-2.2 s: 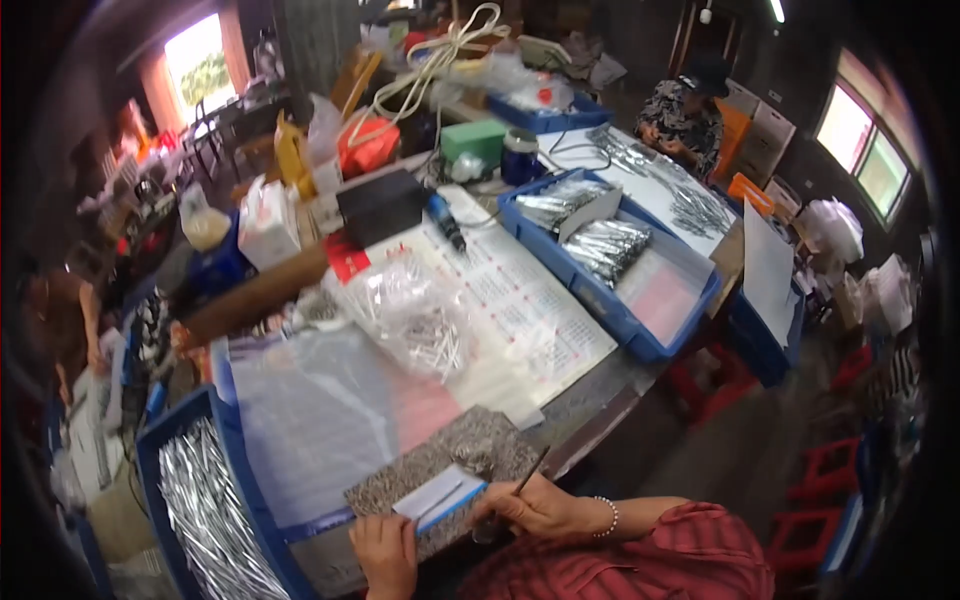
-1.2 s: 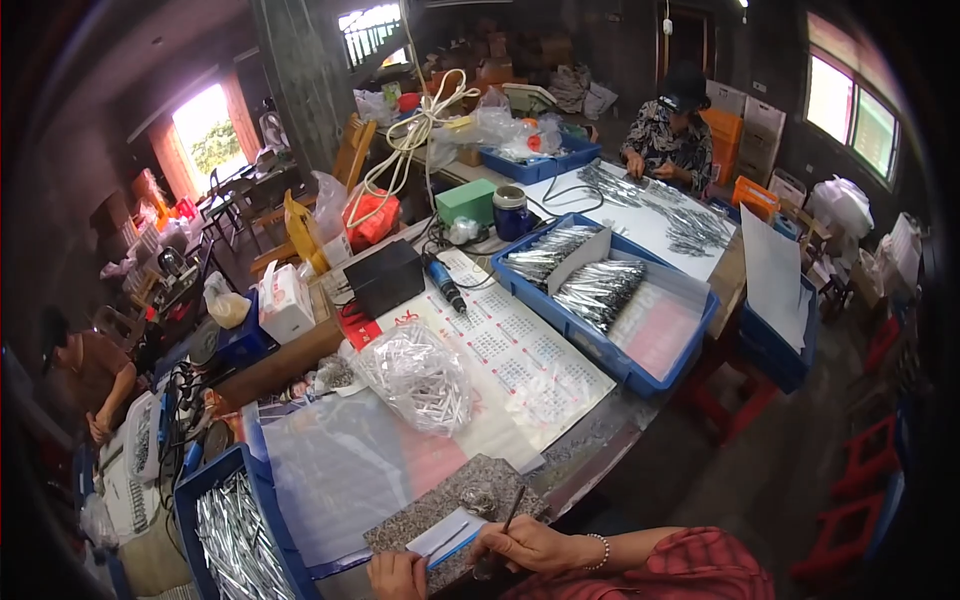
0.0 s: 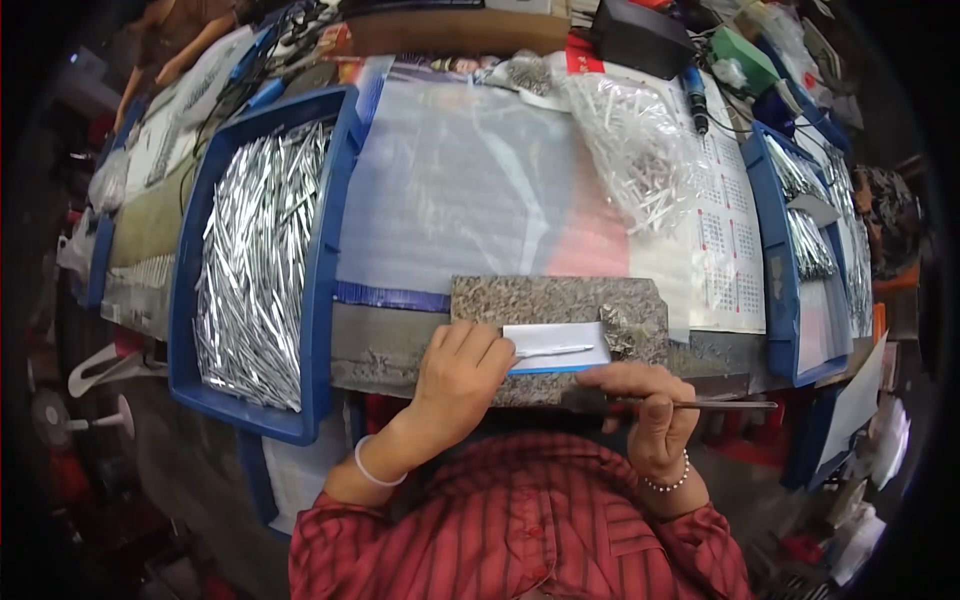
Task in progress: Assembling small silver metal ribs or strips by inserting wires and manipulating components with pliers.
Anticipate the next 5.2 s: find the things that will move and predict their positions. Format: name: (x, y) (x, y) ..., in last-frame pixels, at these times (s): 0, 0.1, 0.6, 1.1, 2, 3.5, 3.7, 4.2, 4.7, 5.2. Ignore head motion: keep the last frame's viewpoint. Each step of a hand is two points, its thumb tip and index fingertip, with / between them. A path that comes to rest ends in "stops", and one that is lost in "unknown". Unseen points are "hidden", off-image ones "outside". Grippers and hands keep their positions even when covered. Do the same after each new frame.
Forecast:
dark-handled screwdriver: (667, 402) (632, 393) (638, 410) (567, 376) (662, 368) (567, 447) (544, 462) (509, 455) (522, 471) (522, 471)
silver metal strip: (547, 352) (538, 356) (529, 354) (510, 347) hidden hidden (275, 410) hidden hidden hidden
left hand: (509, 360)/(504, 355) (503, 366)/(500, 359) (491, 369)/(492, 360) (493, 366)/(490, 362) (467, 393)/(471, 388) (288, 445)/(287, 443) (268, 404)/(268, 407) (243, 450)/(234, 442) (232, 335)/(229, 328) (240, 303)/(244, 311)
right hand: (657, 395)/(601, 386) (601, 382)/(566, 366) (549, 376)/(545, 357) (507, 370)/(516, 355) (633, 374)/(623, 347) (530, 459)/(526, 454) (511, 471)/(508, 463) (489, 475)/(484, 467) (510, 490)/(504, 474) (508, 493)/(499, 476)

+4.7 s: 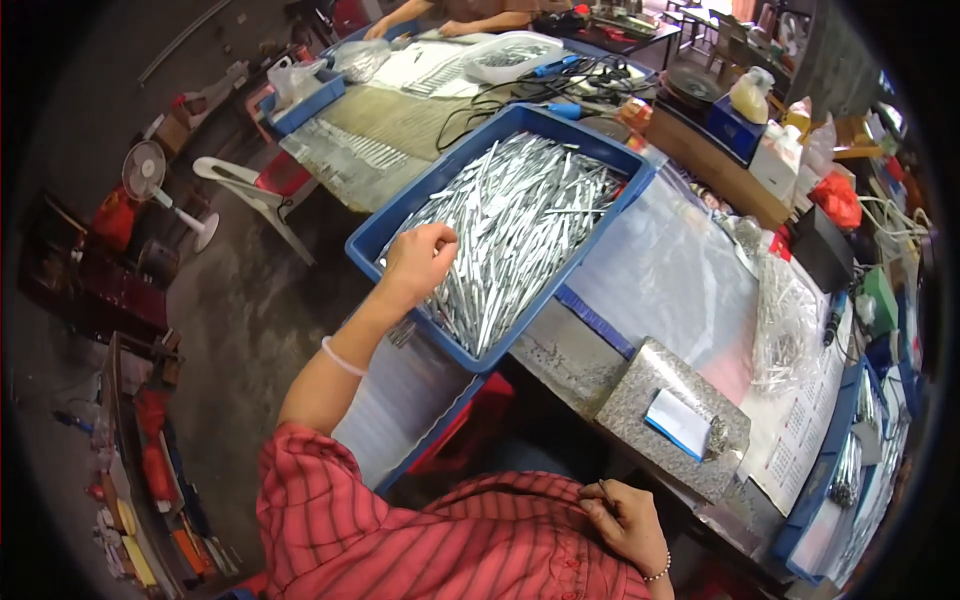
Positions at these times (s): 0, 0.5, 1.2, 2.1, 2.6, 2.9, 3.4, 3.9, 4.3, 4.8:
dark-handled screwdriver: (605, 496) (604, 496) (671, 480) (711, 490) (793, 451) (794, 342) (803, 337) (732, 500) (717, 492) (726, 513)
silver metal strip: hidden hidden (622, 464) (650, 462) (637, 454) (621, 463) (617, 468) (678, 479) (650, 501) (649, 499)
left hand: (455, 248)/(453, 241) (461, 232)/(454, 240) (608, 457)/(622, 423) (631, 457)/(644, 445) (628, 437)/(631, 437) (615, 441)/(621, 437) (619, 437)/(624, 444) (665, 479)/(673, 469) (668, 483)/(665, 496) (671, 471)/(679, 477)
right hand: (585, 506)/(587, 493) (584, 507)/(584, 492) (633, 483)/(636, 460) (679, 484)/(682, 484) (763, 446)/(762, 444) (785, 367)/(788, 365) (800, 363)/(804, 362) (704, 492)/(708, 484) (678, 486)/(678, 482) (692, 501)/(694, 492)

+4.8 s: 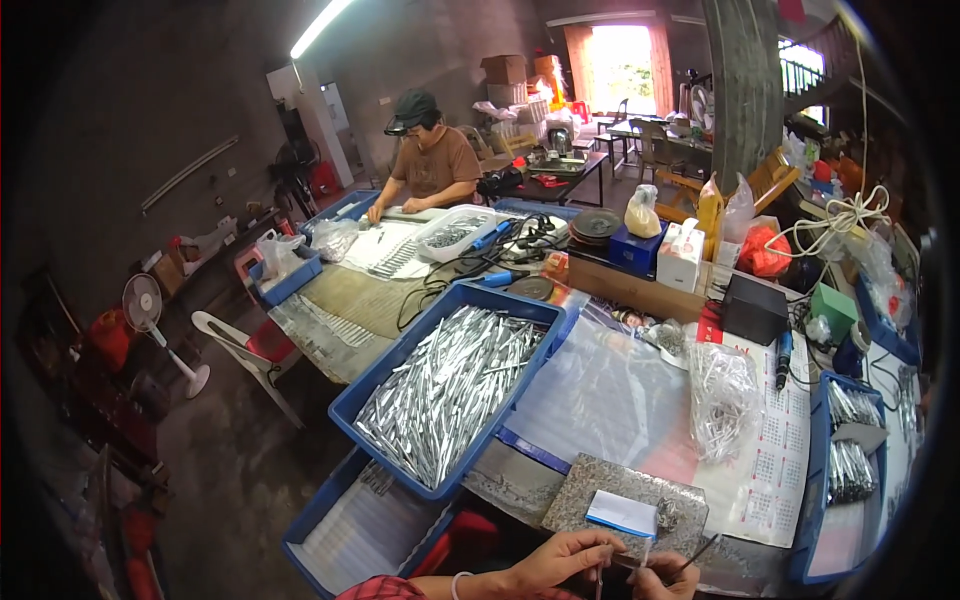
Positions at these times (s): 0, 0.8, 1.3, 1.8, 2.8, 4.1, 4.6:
dark-handled screwdriver: (684, 567) (659, 589) (650, 591) (619, 598) outside (697, 537) (706, 528)
silver metal strip: (598, 574) (598, 576) (599, 551) (598, 545) (587, 566) (611, 513) (611, 516)
small white plastic sleeve: (645, 555) (620, 565) (612, 555) (600, 547) (595, 568) (625, 514) (623, 517)
left hand: (611, 548)/(625, 552) (600, 540)/(619, 541) (593, 522)/(613, 519) (595, 527)/(611, 527) (585, 560)/(591, 567) (588, 517)/(608, 506) (584, 522)/(606, 507)
right hand: (644, 567)/(643, 560) (627, 578)/(627, 562) (619, 574)/(621, 549) (607, 579)/(608, 544) (613, 584)/(610, 564) (691, 525)/(669, 527) (671, 515)/(674, 501)

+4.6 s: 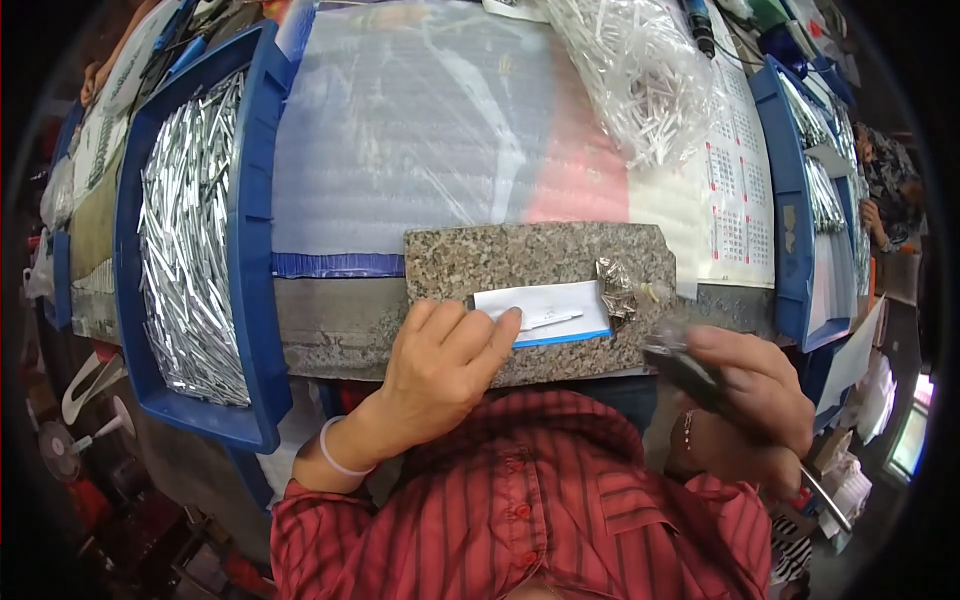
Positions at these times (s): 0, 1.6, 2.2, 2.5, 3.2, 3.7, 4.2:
dark-handled screwdriver: (742, 420) (692, 368) (712, 367) (678, 372) (716, 391) (653, 371) (641, 373)
silver metal strip: (528, 327) (525, 323) (526, 323) (522, 325) (525, 323) (540, 409) (539, 415)
small white plastic sleeve: (549, 321) (537, 321) (538, 320) (534, 323) (535, 321) (534, 411) (536, 417)
left hand: (488, 353)/(512, 315) (467, 334)/(469, 326) (463, 330)/(464, 326) (467, 330)/(465, 324) (466, 331)/(465, 327) (463, 426)/(464, 429) (473, 440)/(477, 445)
right hand: (660, 368)/(660, 335) (684, 350)/(628, 319) (681, 343)/(636, 327) (652, 356)/(600, 332) (690, 367)/(648, 343) (636, 363)/(590, 362) (599, 384)/(579, 376)

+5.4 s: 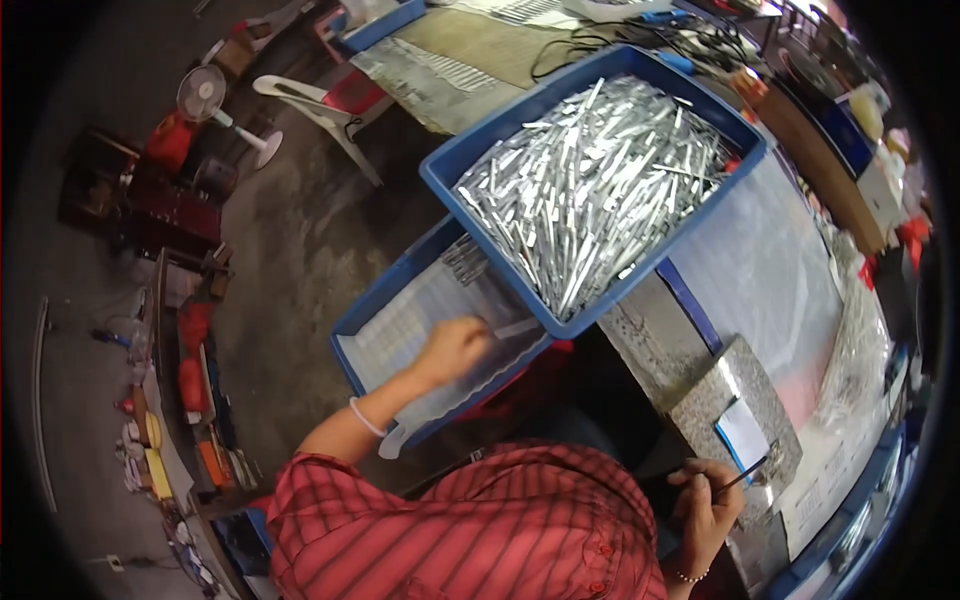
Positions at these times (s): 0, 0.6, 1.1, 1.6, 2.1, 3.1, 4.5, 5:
dark-handled screwdriver: (720, 489) (682, 465) (663, 483) (677, 472) (667, 488) (661, 474) (727, 480) (714, 473)
silver metal strip: (507, 330) (453, 255) hidden hidden hidden hidden hidden hidden
left hand: (492, 341)/(493, 340) (451, 250)/(447, 244) (492, 316)/(497, 307) (571, 417)/(596, 411) (551, 333)/(581, 328) (569, 159)/(552, 150) (696, 445)/(709, 432) (679, 437)/(692, 425)
right hand: (700, 473)/(695, 462) (654, 456)/(647, 446) (643, 481)/(642, 468) (648, 474)/(642, 467) (641, 484)/(641, 474) (643, 484)/(642, 475) (692, 470)/(682, 468) (675, 470)/(671, 461)

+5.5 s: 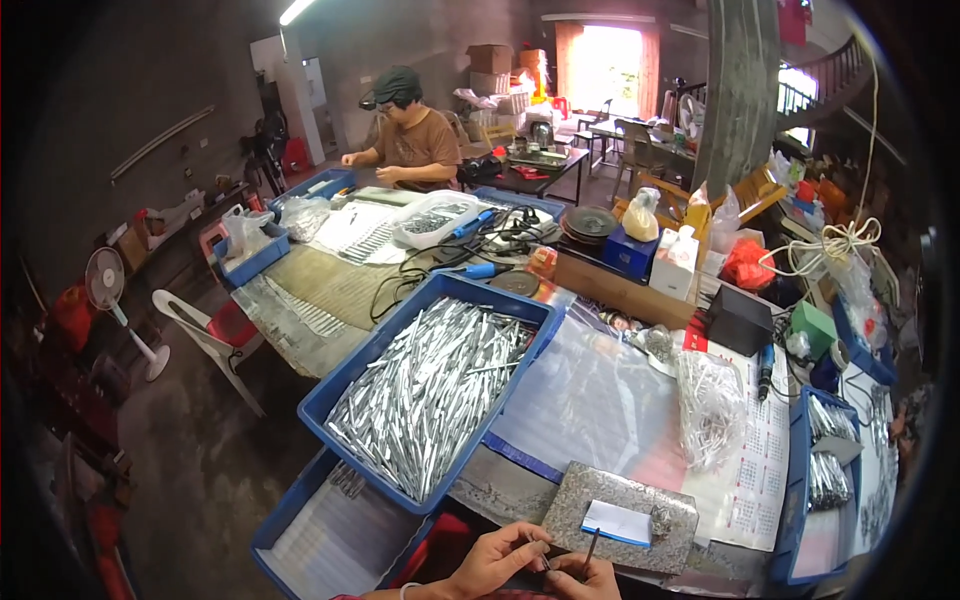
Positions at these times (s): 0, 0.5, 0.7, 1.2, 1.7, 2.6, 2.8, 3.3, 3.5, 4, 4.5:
dark-handled screwdriver: (588, 559) (587, 561) (583, 564) (584, 564) (584, 565) (574, 577) (632, 532) (718, 435) (699, 433) (734, 428) (672, 561)
silver metal strip: (543, 561) (546, 559) (543, 562) (544, 557) (549, 559) (535, 569) (548, 567) (550, 566) (538, 561) (560, 570) (584, 570)
left hand: (542, 545)/(550, 542) (544, 542)/(552, 539) (541, 544)/(548, 542) (548, 544)/(554, 542) (549, 544)/(556, 543) (545, 552)/(552, 550) (538, 545)/(542, 550) (543, 549)/(544, 550) (534, 548)/(541, 548) (556, 555)/(567, 551) (585, 556)/(600, 545)
right hand: (552, 573)/(547, 567) (552, 571)/(547, 565) (548, 576)/(544, 569) (552, 575)/(547, 570) (553, 577)/(548, 572) (551, 585)/(547, 579) (595, 585)/(589, 575) (715, 450)/(717, 445) (709, 445)/(710, 444) (735, 426)/(736, 427) (639, 557)/(643, 558)

